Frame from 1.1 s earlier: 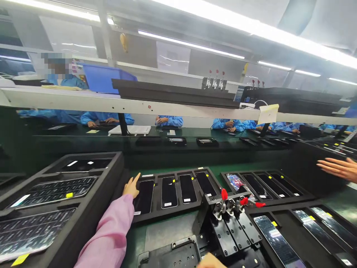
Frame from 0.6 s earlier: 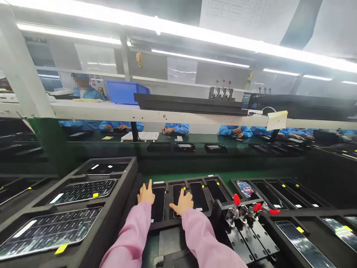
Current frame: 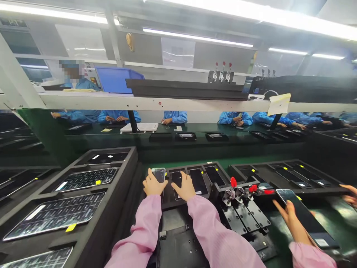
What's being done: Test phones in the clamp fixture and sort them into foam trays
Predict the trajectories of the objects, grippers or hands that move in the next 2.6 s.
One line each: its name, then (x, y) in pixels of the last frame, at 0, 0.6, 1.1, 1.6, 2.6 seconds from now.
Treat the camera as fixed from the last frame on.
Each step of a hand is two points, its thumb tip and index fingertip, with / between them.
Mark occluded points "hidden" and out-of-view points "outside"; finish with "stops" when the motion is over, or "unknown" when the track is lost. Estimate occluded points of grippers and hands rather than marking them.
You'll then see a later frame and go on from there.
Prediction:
smartphone with yellow sticker: (158, 177) (186, 249) (186, 253) (184, 251) (207, 244)
black sliding phone holder: (180, 248) (180, 248) (180, 248) (180, 248) (209, 254)
left hand: (165, 177)/(150, 168) (153, 245)/(150, 225) (167, 233)/(173, 230) (173, 231)/(174, 232) (189, 229)/(188, 238)
right hand: (174, 184)/(181, 172) (195, 238)/(185, 233) (183, 231)/(183, 223) (172, 260)/(175, 233) (247, 206)/(241, 193)

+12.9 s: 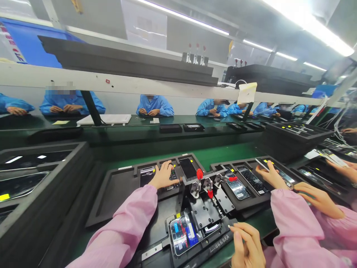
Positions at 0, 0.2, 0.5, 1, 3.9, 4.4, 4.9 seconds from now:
smartphone with yellow sticker: (186, 232) (186, 232) (186, 232) (187, 236) (195, 220) stops
black sliding phone holder: (189, 240) (189, 240) (189, 240) (189, 245) hidden (199, 236) (199, 236)
red-handled toggle clamp: (210, 194) (210, 194) (212, 193) (218, 177) stops
left hand: (177, 176)/(174, 169) (170, 169)/(166, 162) (153, 210)/(151, 196) (168, 246)/(173, 228) (190, 169)/(191, 164) (192, 168)/(192, 164) (184, 175)/(188, 165)

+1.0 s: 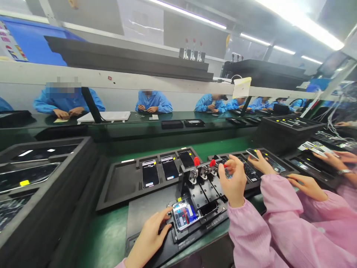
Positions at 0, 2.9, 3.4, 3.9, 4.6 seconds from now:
smartphone with yellow sticker: (186, 214) (192, 201) stops
black sliding phone holder: (188, 221) hidden (197, 216) stops
red-handled toggle clamp: (226, 165) (226, 165) (226, 165) (226, 165) (215, 173)
left hand: (169, 223)/(173, 208) (189, 160)/(189, 156) (191, 159)/(191, 156) (183, 165)/(187, 157) (177, 144)/(175, 136)

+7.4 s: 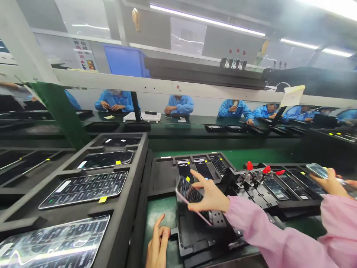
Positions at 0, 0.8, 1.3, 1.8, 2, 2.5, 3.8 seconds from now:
smartphone with yellow sticker: (192, 199) (166, 174) stops
smartphone with yellow sticker: (185, 170) (182, 170) (188, 206) (197, 225) (198, 227) (205, 223) (228, 216)
black sliding phone holder: (200, 230) (200, 230) (200, 230) (200, 230) (200, 230) (200, 230) (229, 225)
red-handled toggle clamp: (249, 166) (249, 166) (249, 166) (249, 166) (249, 166) (249, 166) (254, 191)
left hand: (166, 228)/(164, 215) (165, 226)/(163, 214) (162, 218)/(160, 211) (188, 210)/(189, 210) (191, 209)/(192, 213) (194, 213)/(195, 220) (217, 210)/(217, 198)
right hand: (189, 205)/(189, 170) (175, 173)/(188, 157) (200, 223)/(190, 179) (212, 238)/(198, 198) (205, 248)/(193, 214) (231, 215)/(222, 206) (263, 197)/(254, 188)

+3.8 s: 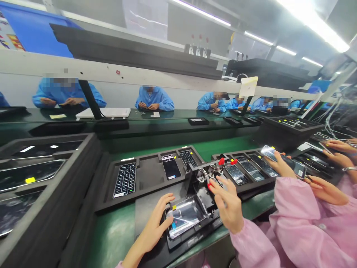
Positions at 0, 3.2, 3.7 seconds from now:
smartphone with yellow sticker: (185, 217) hidden (185, 208)
black sliding phone holder: (187, 226) hidden (187, 213)
red-handled toggle clamp: (211, 185) hidden (203, 180)
left hand: (173, 214)/(176, 199) (191, 167)/(198, 161) (167, 187)/(167, 167)

